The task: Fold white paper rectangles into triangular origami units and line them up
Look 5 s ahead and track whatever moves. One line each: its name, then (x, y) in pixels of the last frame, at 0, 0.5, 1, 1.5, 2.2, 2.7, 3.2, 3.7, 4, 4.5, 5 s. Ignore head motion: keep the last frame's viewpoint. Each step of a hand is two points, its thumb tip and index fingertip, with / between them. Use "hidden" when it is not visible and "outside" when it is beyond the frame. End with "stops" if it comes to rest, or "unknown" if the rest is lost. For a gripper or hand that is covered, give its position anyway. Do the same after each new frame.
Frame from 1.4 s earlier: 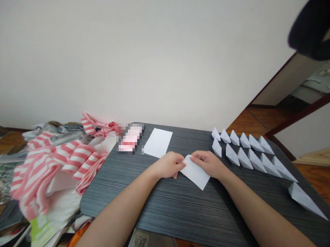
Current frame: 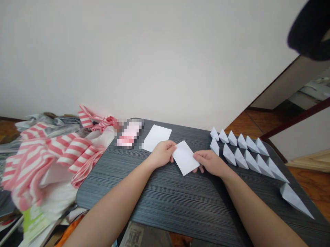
folded white paper: (186, 158) (185, 148) (184, 148) (186, 157) (185, 152) (184, 152) (182, 160) (183, 162) (183, 164) (183, 160) (185, 154)
left hand: (177, 148)/(179, 152) (181, 147)/(180, 152) (180, 149)/(179, 155) (179, 148)/(184, 151) (181, 148)/(181, 146) (181, 148)/(181, 145) (184, 153)/(184, 153) (184, 155)/(184, 158) (184, 156)/(186, 159) (182, 151)/(181, 157) (181, 146)/(181, 151)
right hand: (193, 156)/(195, 166) (194, 151)/(192, 158) (192, 154)/(190, 159) (195, 155)/(188, 154) (192, 153)/(188, 150) (192, 153)/(189, 149) (189, 158)/(184, 153) (189, 156)/(188, 160) (188, 157)/(187, 163) (192, 154)/(191, 160) (196, 150)/(194, 156)

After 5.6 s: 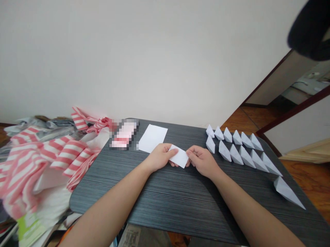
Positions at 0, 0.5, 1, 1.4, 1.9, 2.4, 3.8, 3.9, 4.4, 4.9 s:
left hand: (180, 150)/(181, 155) (177, 147)/(178, 151) (177, 146)/(178, 151) (179, 150)/(180, 155) (184, 158)/(183, 157) (181, 156)/(181, 154) stops
right hand: (188, 152)/(187, 157) (188, 154)/(184, 149) (186, 160)/(183, 155) (185, 158)/(184, 158) (187, 153)/(188, 155) (189, 150)/(185, 154) (187, 151)/(188, 159) stops

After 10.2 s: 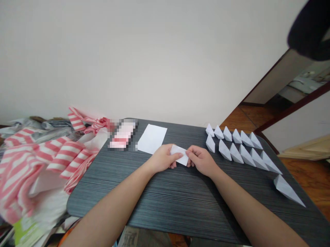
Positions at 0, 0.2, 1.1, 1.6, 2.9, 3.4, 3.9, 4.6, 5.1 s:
folded white paper: (180, 154) (180, 154) (180, 154) (180, 154) (182, 147) (180, 153) stops
left hand: (182, 154)/(180, 155) (183, 154)/(181, 152) (182, 153)/(179, 155) (182, 153)/(179, 154) (178, 146)/(181, 143) (181, 152)/(182, 157) (180, 151)/(181, 150) (180, 150)/(180, 153) (180, 150)/(181, 154)
right hand: (187, 152)/(188, 158) (187, 152)/(188, 158) (186, 151)/(188, 158) (186, 151)/(188, 157) (189, 150)/(186, 150) (188, 152)/(183, 149) (188, 154)/(181, 150) (189, 151)/(186, 157) (187, 153)/(188, 160)

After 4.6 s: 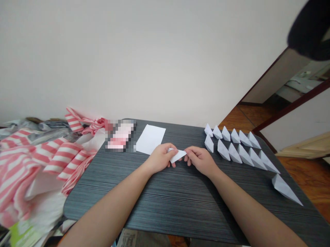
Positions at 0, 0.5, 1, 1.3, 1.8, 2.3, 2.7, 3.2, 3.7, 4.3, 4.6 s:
left hand: (179, 150)/(179, 154) (179, 151)/(179, 154) (180, 154)/(182, 159) (176, 148)/(176, 153) (177, 149)/(176, 153) (179, 150)/(180, 153) (184, 155)/(184, 154) (185, 157)/(186, 147) (183, 154)/(182, 158) (182, 154)/(180, 158) (180, 149)/(181, 153)
right hand: (187, 151)/(184, 157) (185, 153)/(186, 161) (183, 156)/(183, 161) (185, 153)/(186, 159) (186, 152)/(189, 159) (189, 152)/(189, 159) (187, 153)/(183, 151) (187, 151)/(184, 150) (187, 152)/(186, 157) (186, 154)/(184, 160) (184, 160)/(181, 154)

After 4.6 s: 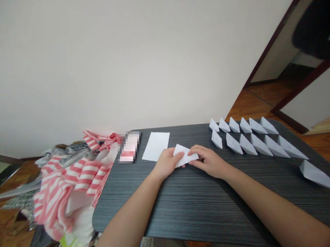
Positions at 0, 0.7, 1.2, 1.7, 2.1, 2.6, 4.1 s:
folded white paper: (184, 155) (184, 157) (187, 153) (187, 153) (188, 156) (188, 153) (188, 163)
left hand: (185, 152)/(188, 156) (186, 156)/(188, 159) (191, 160)/(190, 151) (185, 153)/(186, 157) (189, 158)/(189, 160) (185, 153)/(188, 156) (185, 153)/(188, 157)
right hand: (191, 163)/(188, 157) (192, 161)/(191, 164) (195, 151)/(195, 155) (193, 153)/(193, 147) (191, 157)/(195, 161) (192, 155)/(197, 161) (191, 160)/(189, 158)

